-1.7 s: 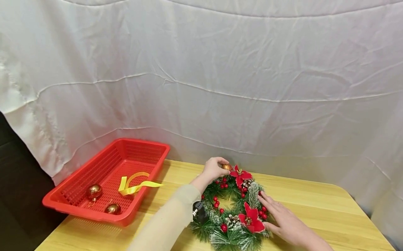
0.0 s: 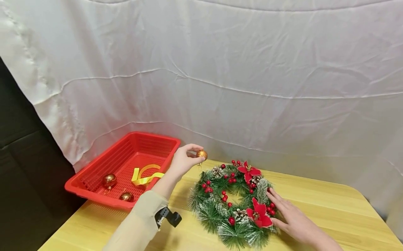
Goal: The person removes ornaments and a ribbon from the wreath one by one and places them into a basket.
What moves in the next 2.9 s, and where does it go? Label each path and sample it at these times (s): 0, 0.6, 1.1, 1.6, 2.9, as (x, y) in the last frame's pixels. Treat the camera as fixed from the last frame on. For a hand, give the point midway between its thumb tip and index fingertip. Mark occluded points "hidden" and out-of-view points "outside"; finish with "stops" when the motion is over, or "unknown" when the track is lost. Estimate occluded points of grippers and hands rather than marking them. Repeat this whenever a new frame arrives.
gold ball ornament: hidden (191, 176) (186, 171) (165, 155) (139, 165)
yellow ribbon: (145, 176) (145, 176) (145, 175) (135, 174) (136, 180)

